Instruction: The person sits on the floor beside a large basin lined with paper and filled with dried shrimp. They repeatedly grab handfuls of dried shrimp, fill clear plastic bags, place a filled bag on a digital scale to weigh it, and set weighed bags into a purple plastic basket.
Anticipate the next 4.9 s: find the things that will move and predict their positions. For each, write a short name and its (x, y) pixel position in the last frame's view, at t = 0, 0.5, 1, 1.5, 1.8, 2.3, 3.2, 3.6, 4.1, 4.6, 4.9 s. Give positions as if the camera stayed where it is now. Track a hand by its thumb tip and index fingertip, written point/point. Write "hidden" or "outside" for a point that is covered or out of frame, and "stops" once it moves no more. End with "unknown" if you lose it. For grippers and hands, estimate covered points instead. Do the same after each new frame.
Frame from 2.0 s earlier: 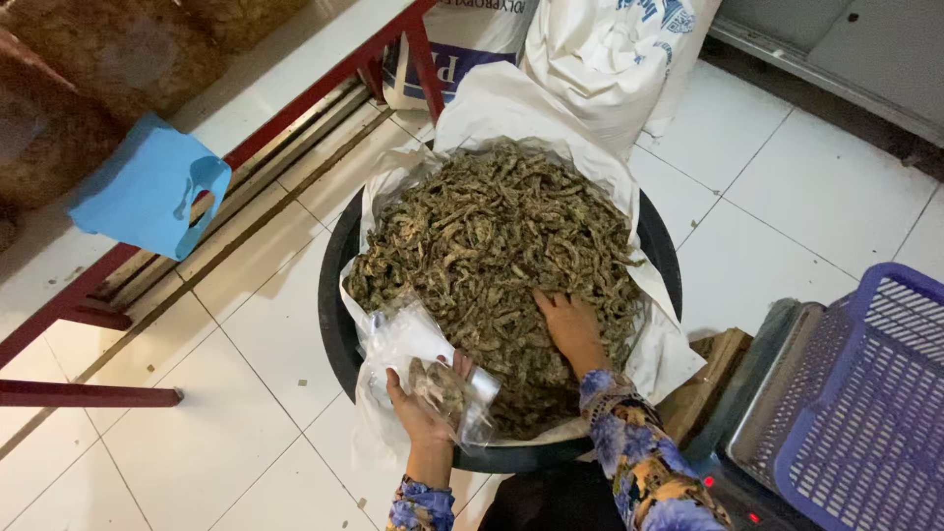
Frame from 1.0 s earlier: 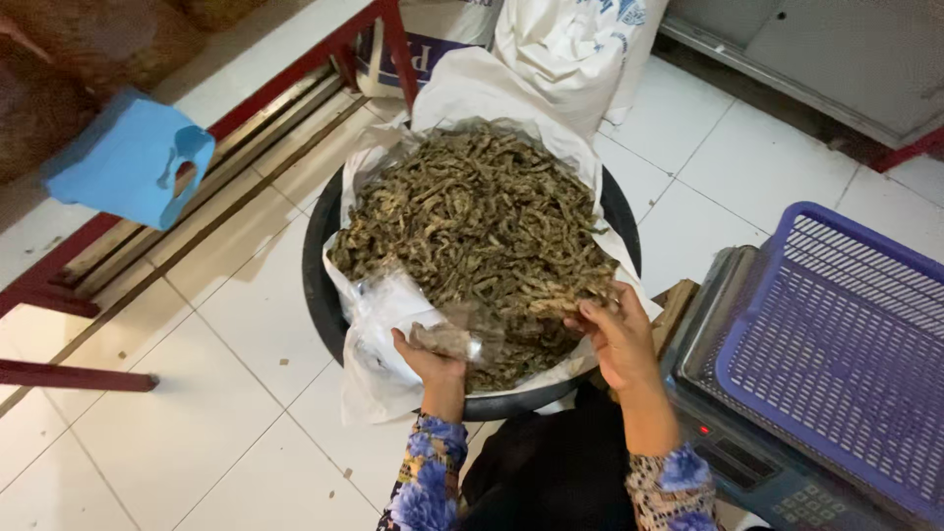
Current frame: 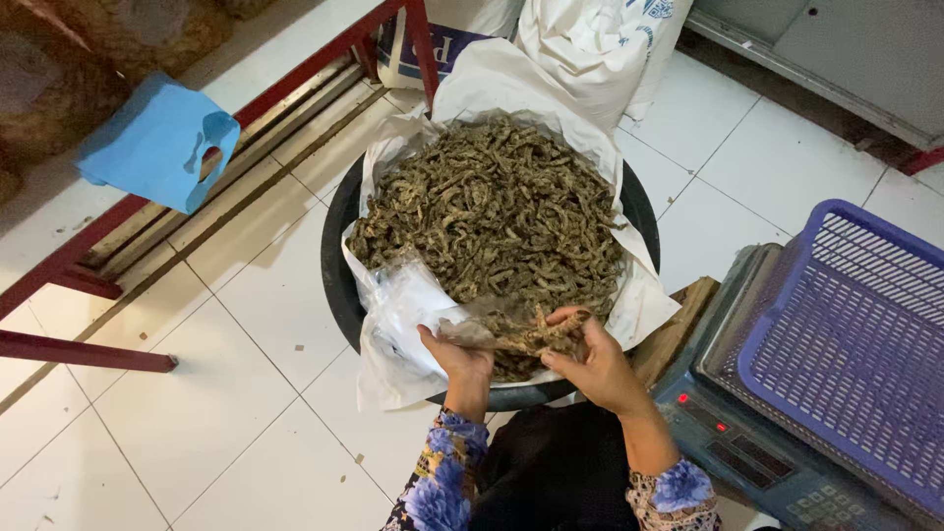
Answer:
clear plastic bag of dried shrimp: (494, 327) (494, 330) (489, 329) (505, 331) (505, 324) (506, 325) (535, 325) (533, 343) (517, 348) (463, 349) (445, 353)
handful of dried shrimp: (549, 330) (532, 331) (529, 337) (540, 321) (530, 317) (545, 326) (570, 332) hidden hidden hidden hidden
left hand: (419, 325)/(450, 310) (430, 318)/(474, 293) (438, 319)/(469, 307) (456, 320)/(488, 307) (449, 323)/(478, 311) (445, 315)/(470, 303) (465, 317)/(502, 304) (493, 372)/(486, 323) (489, 359)/(500, 340) (425, 353)/(452, 335) (405, 360)/(431, 339)
right hand: (546, 358)/(549, 324) (527, 353)/(532, 319) (547, 343)/(545, 324) (538, 326)/(552, 302) (551, 326)/(560, 314) (576, 338)/(588, 328) (602, 343)/(597, 322) (594, 351)/(591, 329) (551, 358)/(539, 347) (600, 276)/(592, 268) (549, 313)/(551, 295)

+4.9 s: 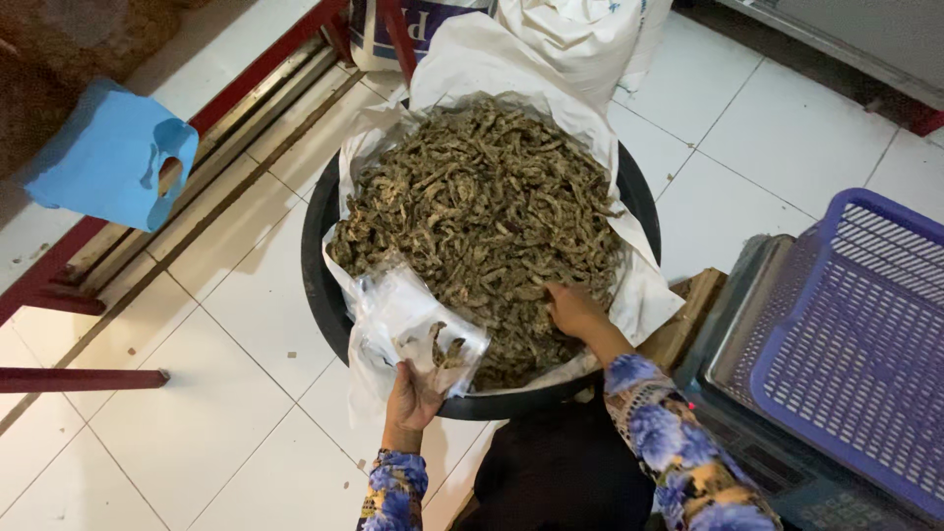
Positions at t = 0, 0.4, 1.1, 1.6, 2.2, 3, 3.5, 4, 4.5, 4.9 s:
clear plastic bag of dried shrimp: (441, 354) (440, 357) (454, 338) (436, 346) (436, 341) (454, 338) (453, 341) (441, 344) (444, 342) (438, 372)
left hand: (399, 365)/(425, 340) (400, 363)/(425, 343) (410, 354)/(438, 331) (389, 366)/(404, 351) (396, 359)/(418, 339) (412, 353)/(434, 332) (412, 353)/(423, 331) (408, 352)/(418, 338) (405, 349)/(419, 331) (400, 374)/(418, 356)
right hand: (547, 305)/(548, 286) (540, 299)/(543, 287) (571, 285)/(577, 266) (527, 321)/(528, 315) (521, 291)/(532, 275) (514, 293)/(518, 280) (504, 294)/(509, 287) (520, 300)/(527, 290) (490, 311)/(489, 299) (470, 348)/(465, 345)

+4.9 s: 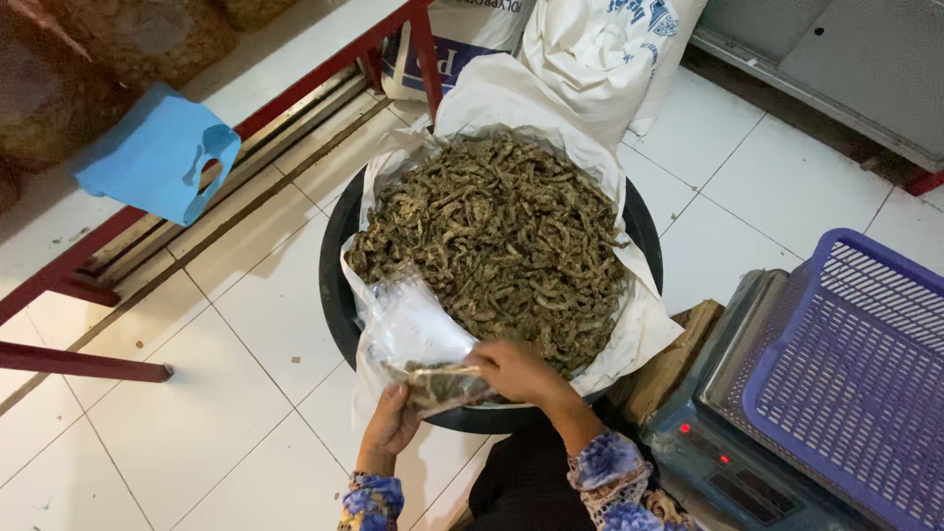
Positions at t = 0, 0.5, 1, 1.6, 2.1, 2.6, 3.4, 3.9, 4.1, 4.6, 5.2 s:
clear plastic bag of dried shrimp: (440, 385) (419, 395) (417, 387) (438, 358) (445, 351) (452, 349) (449, 351) (488, 369) (524, 391) outside (884, 453)
handful of dried shrimp: hidden hidden hidden (517, 279) (492, 312) (477, 318) hidden hidden hidden hidden hidden
left hand: (402, 384)/(421, 370) (377, 403)/(399, 386) (380, 393)/(399, 377) (405, 364)/(424, 348) (409, 354)/(424, 341) (421, 351)/(437, 341) (417, 357)/(435, 345) (440, 355)/(472, 353) (488, 359)/(534, 378) (578, 381)/(627, 404) (539, 353)/(566, 351)
right hand: (474, 362)/(469, 359) (557, 276)/(555, 268) (530, 310)/(527, 300) (549, 282)/(548, 279) (526, 317)/(523, 311) (498, 320)/(505, 307) (484, 337)/(469, 324) (545, 401)/(530, 352) (567, 461)/(558, 387) outside (815, 470)/(859, 462)

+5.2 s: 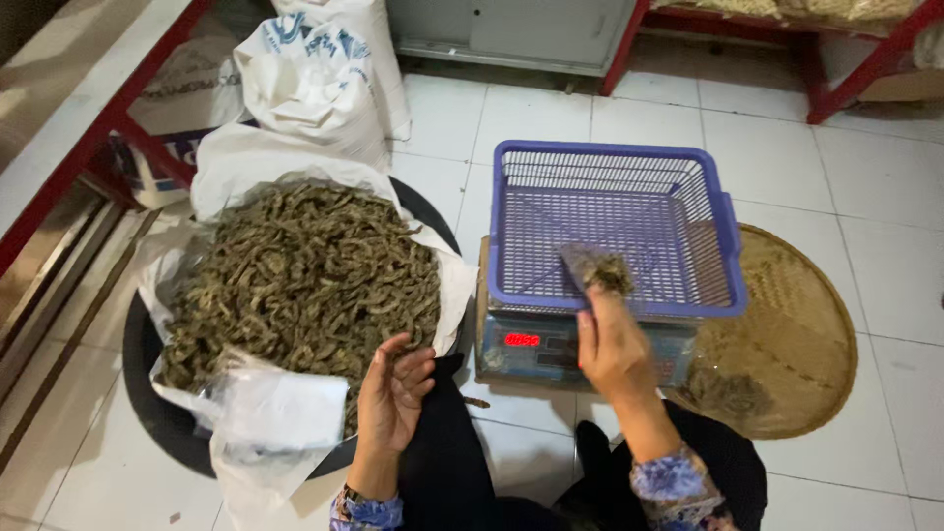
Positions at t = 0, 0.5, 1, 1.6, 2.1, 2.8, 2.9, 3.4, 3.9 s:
left hand: (378, 354)/(403, 339) (395, 304)/(409, 298) (374, 331)/(385, 329) (366, 351)/(377, 350) (397, 324)/(405, 323) (595, 312)/(570, 316) (593, 308)/(577, 318) (578, 307)/(571, 312) (383, 353)/(409, 354)
right hand: (583, 312)/(596, 288) (533, 415)/(537, 402) (490, 443)/(492, 440) (470, 432)/(470, 428) (486, 456)/(478, 448) (634, 331)/(629, 298) (626, 314)/(619, 281) (605, 293)/(599, 282) (772, 438)/(781, 445)

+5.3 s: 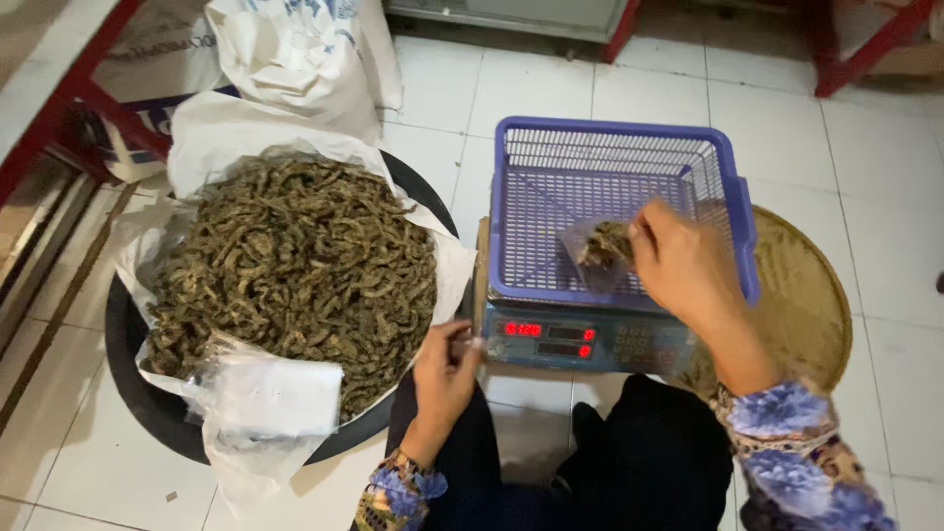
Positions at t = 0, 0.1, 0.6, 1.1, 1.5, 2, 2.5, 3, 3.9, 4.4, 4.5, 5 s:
clear plastic bag of dried shrimp: (602, 251) (582, 249) (337, 303) (292, 409) (302, 424) (323, 394) (408, 383) (431, 424) (523, 291) (609, 221) (607, 224) (580, 266)
left hand: (475, 339)/(463, 321) (503, 339)/(469, 293) (383, 359)/(362, 331) (302, 438)/(279, 408) (309, 449)/(289, 426) (324, 421)/(304, 389) (382, 428)/(387, 379) (415, 457)/(419, 418) (513, 353)/(514, 282) (595, 247)/(595, 197) (585, 249)/(586, 205) (529, 257)/(560, 229)
right hand: (631, 227)/(640, 225) (608, 211)/(617, 206) (310, 235)/(339, 249) (393, 309)/(384, 295) (359, 325)/(362, 312) (359, 306)/(359, 295) (427, 298)/(418, 286) (448, 405)/(451, 388) (591, 375)/(572, 296) (639, 263)/(642, 214) (629, 272)/(629, 232) (625, 334)/(627, 304)

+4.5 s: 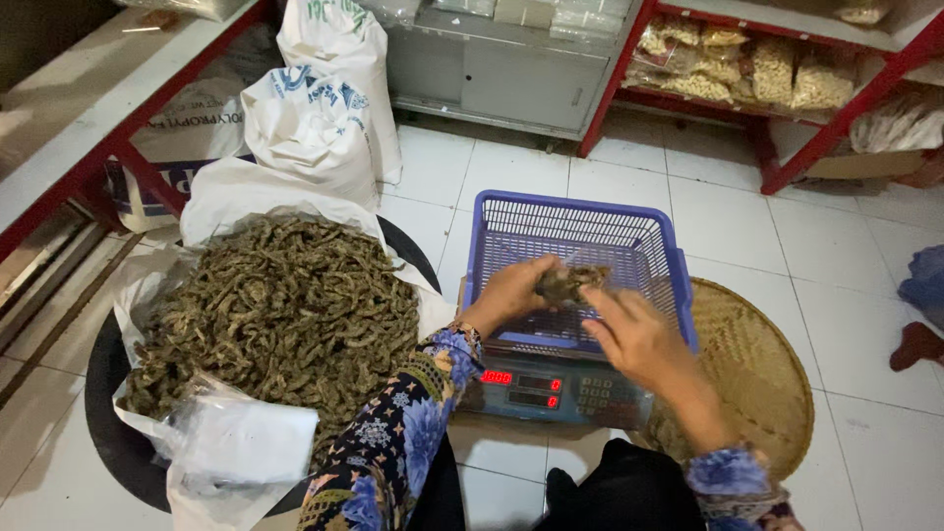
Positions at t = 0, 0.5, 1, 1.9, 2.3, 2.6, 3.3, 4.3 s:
clear plastic bag of dried shrimp: (571, 285) (549, 321) (543, 333) (543, 333) (543, 333) (543, 333) (543, 333) (560, 303)
digital scale: (558, 386) (558, 386) (558, 386) (552, 416) (545, 423) (540, 429) (547, 394) (547, 394)
left hand: (555, 309)/(556, 270) (503, 312)/(531, 288) (359, 313)/(347, 312) (332, 312)/(326, 308) (342, 303)/(339, 300) (355, 298)/(351, 294) (369, 297)/(365, 294) (372, 295)/(366, 293)
right hand: (587, 324)/(587, 289) (586, 383)/(586, 353) (689, 373)/(686, 374) (644, 419)/(648, 420) (647, 415)/(652, 415) (650, 412)/(656, 412) (633, 386)/(642, 347) (612, 290)/(611, 281)

